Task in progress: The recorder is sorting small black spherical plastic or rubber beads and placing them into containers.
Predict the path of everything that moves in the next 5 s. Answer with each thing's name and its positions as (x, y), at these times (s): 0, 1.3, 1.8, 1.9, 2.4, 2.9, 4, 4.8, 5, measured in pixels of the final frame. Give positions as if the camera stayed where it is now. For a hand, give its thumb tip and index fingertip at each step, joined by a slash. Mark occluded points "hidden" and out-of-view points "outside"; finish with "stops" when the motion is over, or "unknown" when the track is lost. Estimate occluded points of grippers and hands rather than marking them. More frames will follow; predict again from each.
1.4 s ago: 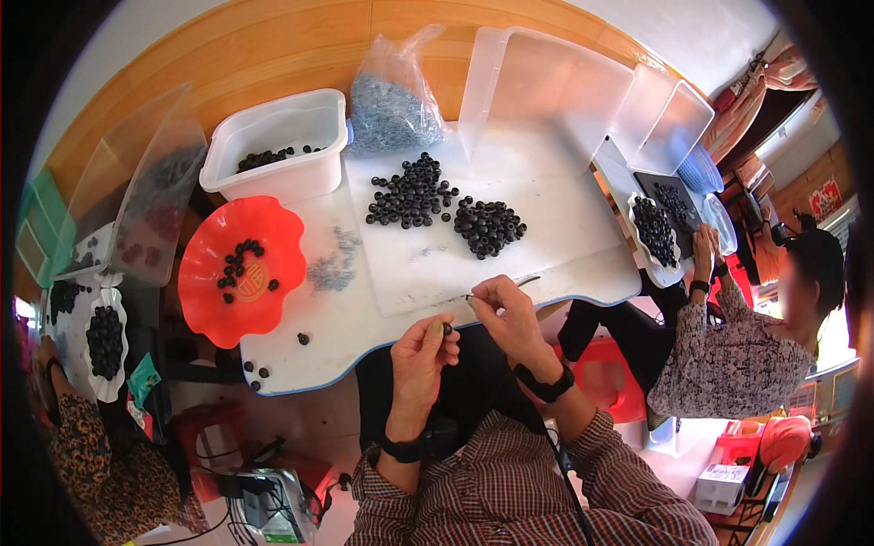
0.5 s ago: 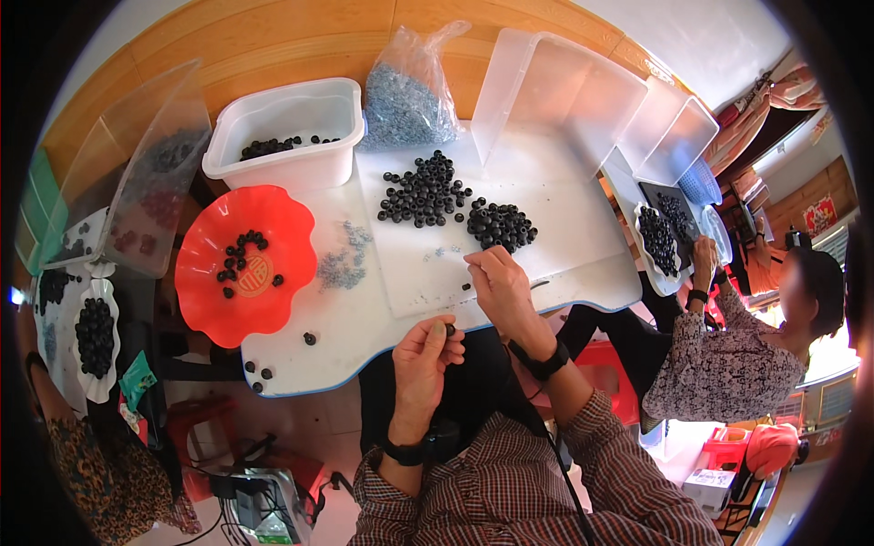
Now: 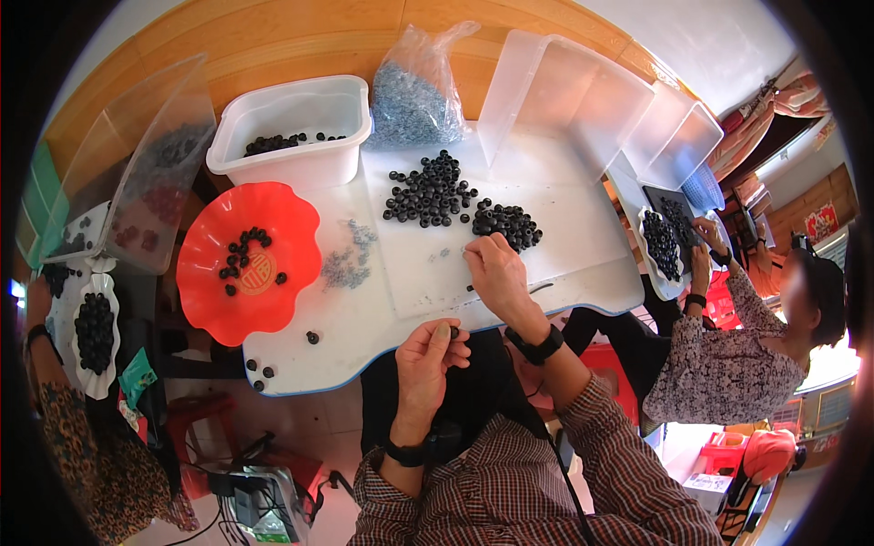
left hand: (443, 327)/(456, 320) (455, 329)/(460, 321) (458, 332)/(462, 321) (458, 332)/(462, 324) (443, 327)/(457, 327) (442, 268)/(434, 268) (444, 322)/(453, 303) (452, 326)/(460, 307) (452, 329)/(463, 310)
right hand: (471, 253)/(473, 251) (474, 334)/(472, 331) (476, 337)/(474, 333) (473, 337)/(475, 334) (467, 331)/(470, 325) (472, 305)/(475, 303) (487, 329)/(487, 326) (494, 336)/(495, 331) (492, 337)/(492, 333)

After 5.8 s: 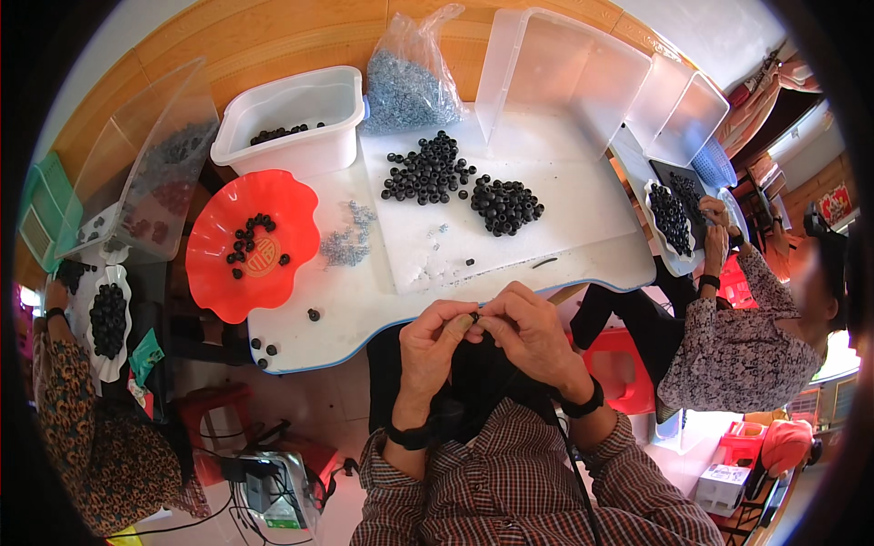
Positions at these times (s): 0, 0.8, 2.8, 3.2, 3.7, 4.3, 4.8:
small black plug: (470, 262) (470, 262) (485, 307) (483, 309) (481, 311) hidden hidden
left hand: (467, 317)/(473, 305) (450, 309)/(461, 298) (459, 309)/(471, 298) (461, 311)/(472, 298) (460, 312)/(465, 295) (463, 315)/(463, 299) (454, 317)/(461, 298)
right hand: (486, 319)/(490, 314) (483, 289)/(482, 283) (489, 313)/(489, 305) (488, 315)/(487, 308) (486, 317)/(486, 309) (480, 323)/(481, 312) (487, 326)/(487, 313)

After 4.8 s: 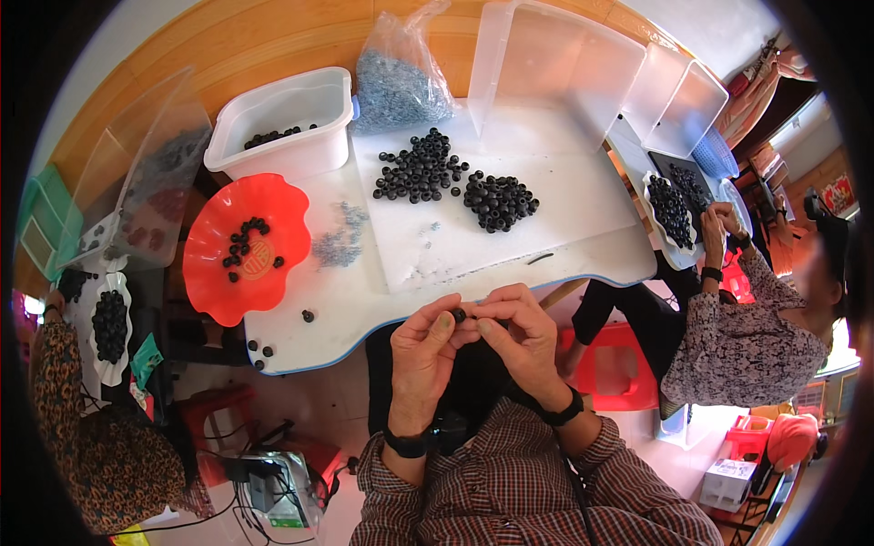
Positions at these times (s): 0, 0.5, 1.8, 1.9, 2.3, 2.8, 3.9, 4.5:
black round bead: hidden hidden (493, 240) (493, 240) (493, 240) hidden (483, 296) (429, 292)
left hand: (447, 316)/(454, 297) (397, 293)/(403, 279) (466, 262)/(466, 253) (470, 255)/(472, 245) (484, 250)/(483, 236) (487, 251)/(488, 238) (487, 307)/(484, 291) (420, 297)/(428, 279)
right hand: (480, 325)/(479, 312) (481, 318)/(476, 308) (506, 248)/(504, 240) (505, 247)/(503, 237) (504, 244)/(502, 236) (503, 235)/(499, 230) (495, 249)/(498, 245) (443, 253)/(440, 244)

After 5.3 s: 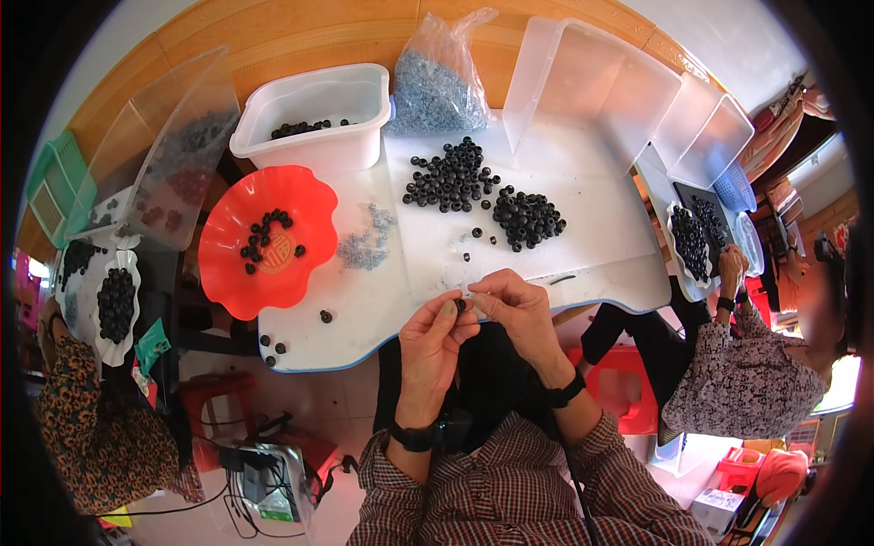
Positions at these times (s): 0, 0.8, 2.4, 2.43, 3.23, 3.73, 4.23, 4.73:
black round bead: (459, 304) (473, 321) (461, 313) (463, 313) (482, 320) stops
small black plug: (466, 257) (466, 257) (478, 277) (479, 280) (488, 305) (488, 310) (493, 309) (487, 314)
left hand: (446, 305)/(457, 292) (462, 318)/(470, 306) (451, 310)/(460, 298) (452, 310)/(462, 298) (469, 318)/(479, 305) stops
right hand: (478, 298)/(476, 290) (483, 317)/(484, 309) (481, 278)/(481, 270) (484, 281)/(482, 272) (494, 308)/(485, 292) (497, 313)/(486, 299) (500, 313)/(495, 303) (492, 319)/(492, 309)

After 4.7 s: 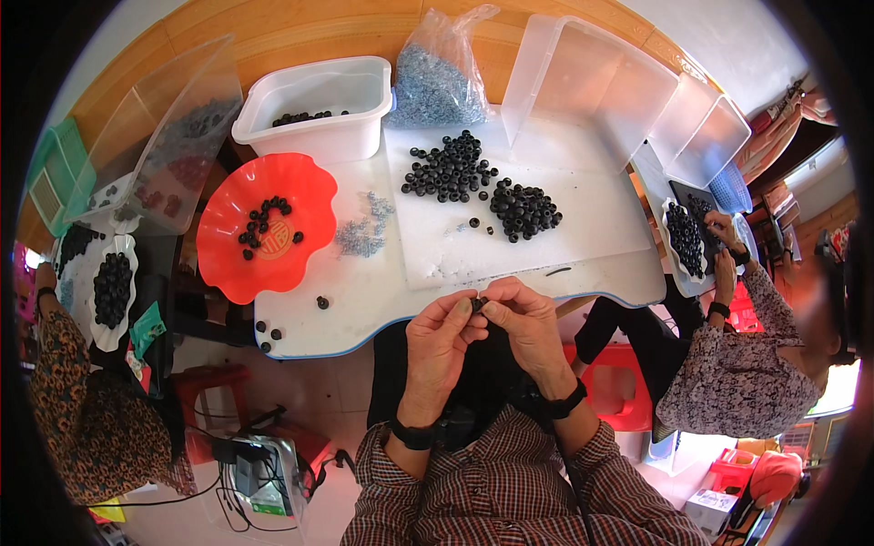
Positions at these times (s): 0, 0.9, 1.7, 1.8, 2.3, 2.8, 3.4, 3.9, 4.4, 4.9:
black round bead: (474, 222) (474, 222) (474, 222) (474, 222) (474, 222) (474, 222) (475, 225) (465, 243) (454, 263) (441, 287)
left hand: (462, 304)/(472, 292) (458, 303)/(462, 289) (454, 307)/(463, 291) (451, 305)/(461, 291) (326, 263)/(324, 251) (269, 255)/(270, 243) (443, 285)/(450, 278) (444, 283)/(450, 269) (434, 288)/(440, 274) (430, 288)/(440, 271)
right hand: (488, 307)/(488, 297) (480, 312)/(481, 300) (488, 317)/(483, 305) (488, 316)/(486, 303) (479, 306)/(475, 298) (498, 268)/(494, 260) (483, 232)/(481, 221) (462, 291)/(458, 278) (459, 239)/(452, 228) (467, 252)/(470, 250)

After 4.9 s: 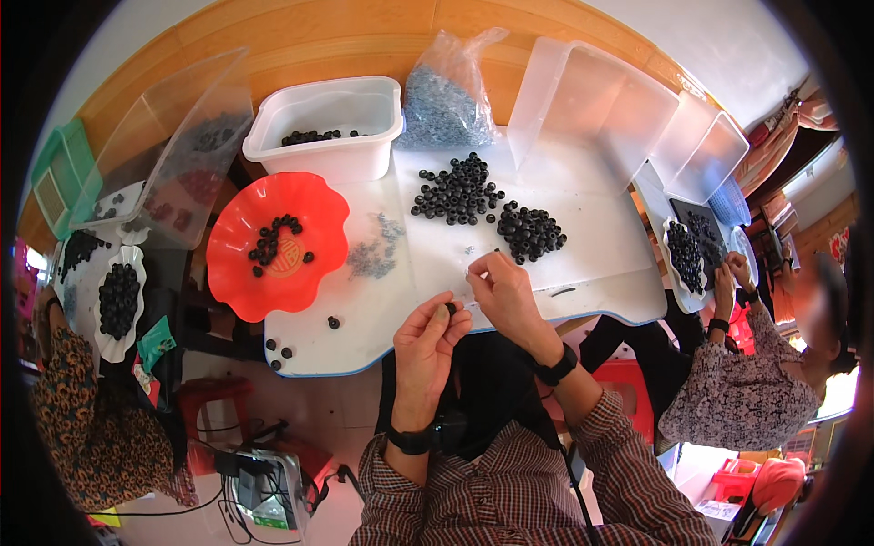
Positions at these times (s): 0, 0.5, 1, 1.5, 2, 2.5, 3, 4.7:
black round bead: (451, 308) (466, 312) (471, 315) (474, 319) (477, 319) (475, 318) (472, 317) (482, 322)
small black plug: (498, 252) (498, 252) (498, 252) (498, 252) (498, 252) (496, 251) (496, 266) (489, 321)
left hand: (440, 309)/(449, 293) (456, 313)/(464, 300) (462, 315)/(469, 301) (466, 319)/(472, 303) (466, 319)/(476, 306) (464, 317)/(473, 305) (462, 317)/(472, 305) (470, 320)/(478, 307)
right hand: (475, 274)/(478, 272) (489, 306)/(491, 300) (489, 314)/(487, 296) (488, 318)/(486, 296) (490, 315)/(488, 298) (503, 256)/(502, 249) (501, 270)/(502, 261) (492, 327)/(491, 314)

